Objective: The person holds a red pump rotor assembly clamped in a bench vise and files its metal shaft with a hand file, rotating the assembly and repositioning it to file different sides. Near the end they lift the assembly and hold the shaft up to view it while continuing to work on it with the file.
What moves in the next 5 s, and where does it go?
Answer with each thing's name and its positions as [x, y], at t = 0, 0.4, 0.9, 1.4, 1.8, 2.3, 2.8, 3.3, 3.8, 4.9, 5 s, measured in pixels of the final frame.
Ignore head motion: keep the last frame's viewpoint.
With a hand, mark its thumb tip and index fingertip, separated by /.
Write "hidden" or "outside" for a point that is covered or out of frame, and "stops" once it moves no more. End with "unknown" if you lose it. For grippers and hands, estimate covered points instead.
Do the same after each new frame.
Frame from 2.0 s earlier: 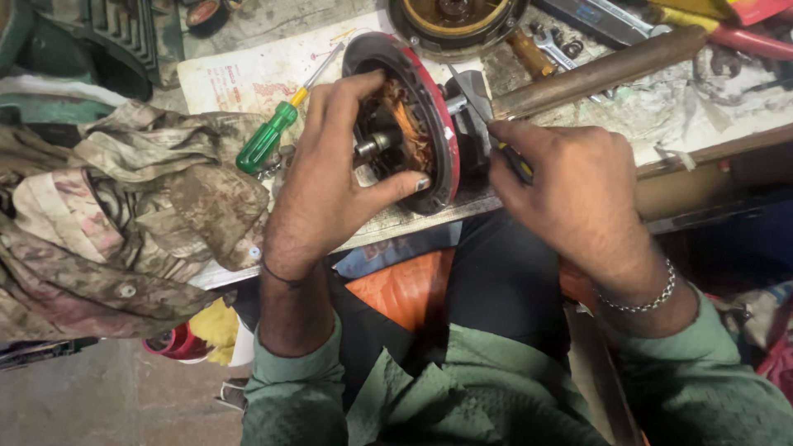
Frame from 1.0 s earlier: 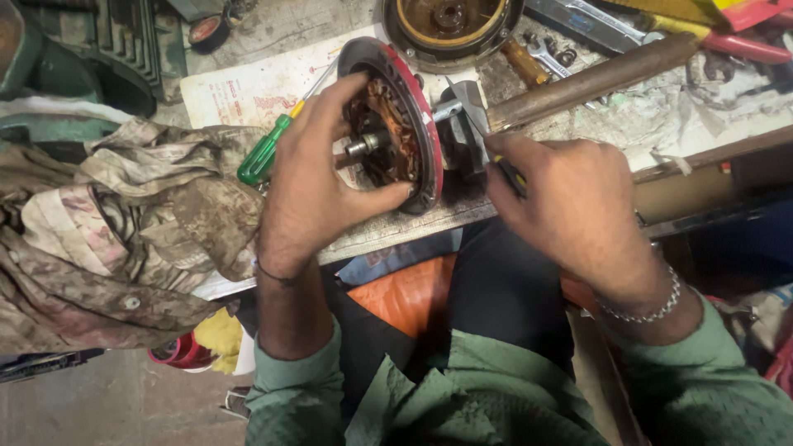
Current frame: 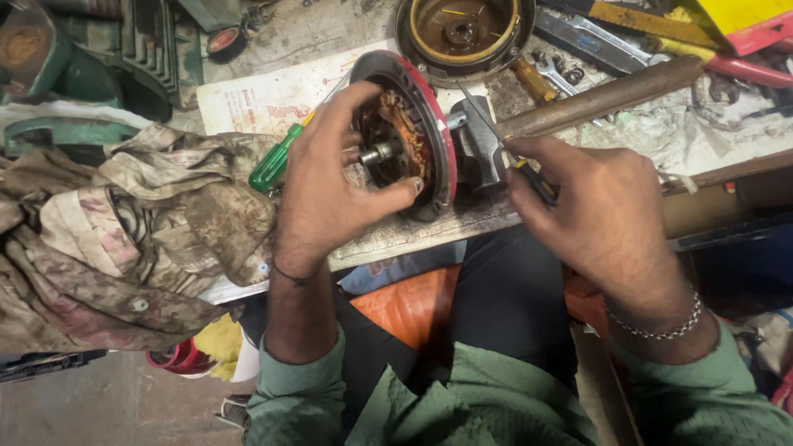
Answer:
red-rimmed motor assembly with metal shaft: [406, 135] [402, 142] [407, 152] [402, 153] [404, 155] [402, 149] [402, 149] [401, 147] [404, 145] stops
hand file with black and yellow handle: [506, 146] [508, 165] [501, 175] [494, 175] [491, 166] [505, 164] [487, 163] [482, 163] [485, 159] [488, 161] [495, 163]
left hand: [410, 183]/[378, 87] [404, 190]/[382, 89] [404, 183]/[375, 99] [401, 154]/[364, 106] [410, 187]/[370, 94] [404, 200]/[374, 95] [407, 202]/[375, 95] [406, 199]/[372, 94] [407, 191]/[370, 85] [414, 195]/[379, 89] [411, 204]/[379, 104]
right hand: [513, 178]/[518, 144] [512, 192]/[519, 166] [498, 204]/[505, 178] [494, 219]/[500, 184] [493, 207]/[499, 176] [505, 199]/[515, 166] [494, 199]/[501, 173] [487, 199]/[492, 175] [490, 199]/[493, 169] [492, 197]/[498, 176] [495, 199]/[500, 176]

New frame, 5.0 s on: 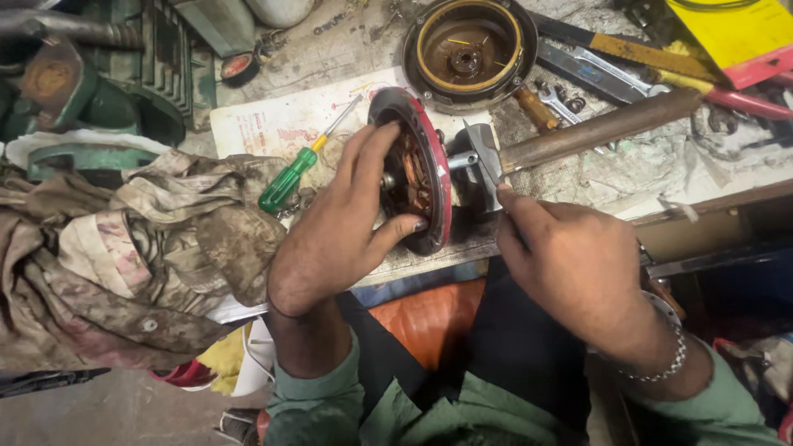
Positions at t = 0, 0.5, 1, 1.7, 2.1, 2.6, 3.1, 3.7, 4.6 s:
left hand: [415, 225]/[385, 128] [418, 233]/[388, 131] [422, 230]/[392, 130] [424, 242]/[405, 141] [420, 236]/[397, 132] [422, 207]/[387, 114] [428, 196]/[386, 108] [424, 220]/[388, 110] [423, 203]/[383, 110]
right hand: [499, 221]/[503, 199] [505, 221]/[505, 195] [506, 227]/[510, 197] [510, 221]/[510, 192] [515, 222]/[512, 192] [504, 214]/[506, 189] [496, 215]/[498, 186] [509, 214]/[512, 189] [519, 218]/[522, 182]

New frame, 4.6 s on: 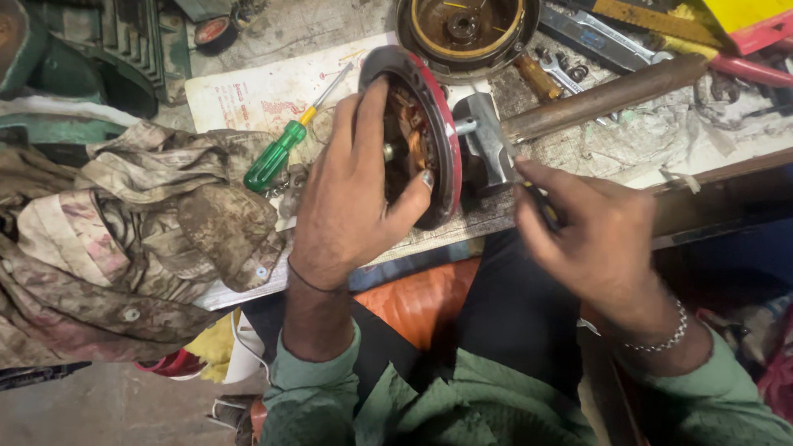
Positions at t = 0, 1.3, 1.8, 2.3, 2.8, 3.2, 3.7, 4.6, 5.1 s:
hand file with black and yellow handle: [512, 159] [505, 176] [518, 151] [501, 159] [505, 176] [497, 164] [485, 173] [492, 171] [491, 160]
left hand: [419, 179]/[376, 78] [424, 178]/[372, 85] [425, 163]/[367, 98] [422, 177]/[377, 89] [423, 174]/[383, 98] [419, 174]/[381, 98] [421, 172]/[381, 98] [421, 162]/[374, 95] [415, 180]/[373, 88]
right hand: [517, 194]/[520, 156] [504, 203]/[508, 177] [524, 192]/[529, 161] [508, 194]/[514, 166] [502, 202]/[506, 175] [495, 196]/[501, 174] [488, 210]/[493, 176] [491, 207]/[498, 182] [494, 201]/[500, 176]

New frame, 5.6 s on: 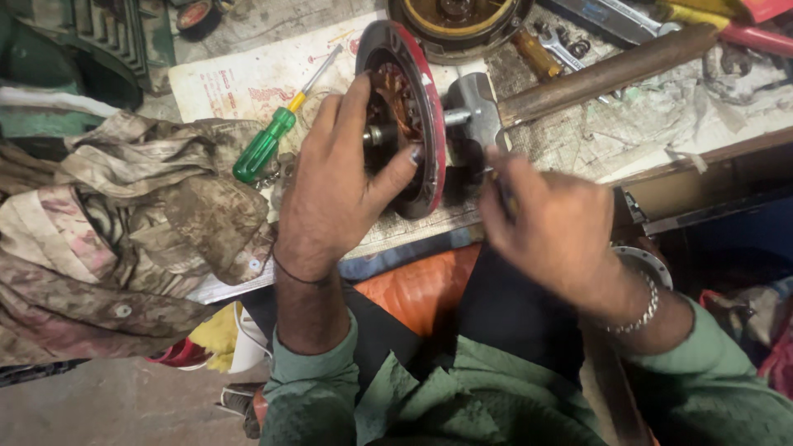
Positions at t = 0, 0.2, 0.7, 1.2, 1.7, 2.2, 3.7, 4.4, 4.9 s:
hand file with black and yellow handle: [487, 151] [480, 163] [481, 166] [481, 167] [477, 170] [479, 169] [481, 156] [475, 137] [467, 163]
left hand: [421, 152]/[363, 74] [422, 153]/[361, 79] [416, 171]/[361, 79] [413, 162]/[357, 86] [412, 160]/[356, 87] [415, 160]/[357, 87] [411, 142]/[365, 70] [413, 139]/[366, 72] [412, 134]/[363, 70]
right hand: [486, 189]/[495, 160] [484, 190]/[488, 166] [485, 197]/[488, 170] [487, 196]/[488, 168] [479, 194]/[480, 172] [482, 193]/[483, 165] [484, 189]/[487, 162] [474, 183]/[476, 149] [472, 186]/[471, 154]

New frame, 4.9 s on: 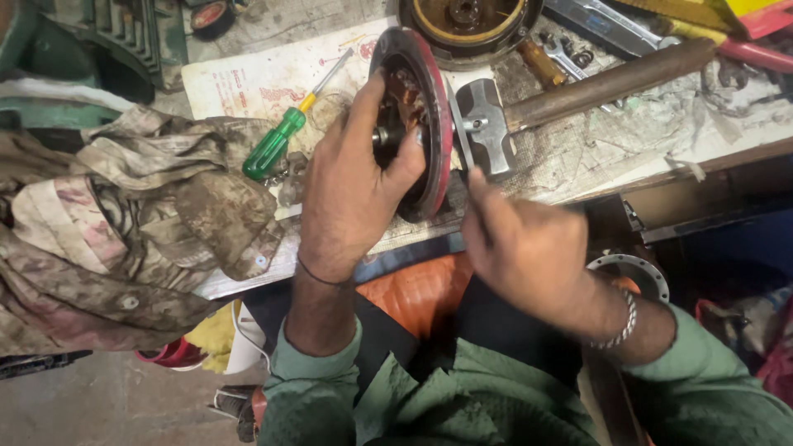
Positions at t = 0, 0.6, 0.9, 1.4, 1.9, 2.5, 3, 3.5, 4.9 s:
hand file with black and yellow handle: [471, 167] [483, 145] [480, 139] [481, 145] [485, 148] [487, 130] [500, 141] [488, 145] [500, 149]
left hand: [418, 138]/[372, 74] [421, 143]/[378, 72] [421, 143]/[378, 72] [421, 149]/[375, 74] [420, 151]/[376, 76] [417, 142]/[373, 70] [417, 186]/[377, 79] [418, 166]/[380, 71] [427, 171]/[380, 69]
right hand: [475, 190]/[474, 158] [479, 184]/[483, 149] [478, 188]/[480, 162] [482, 186]/[484, 154] [484, 184]/[483, 153] [483, 175]/[491, 150] [499, 178]/[505, 153] [491, 185]/[497, 156] [501, 182]/[506, 155]

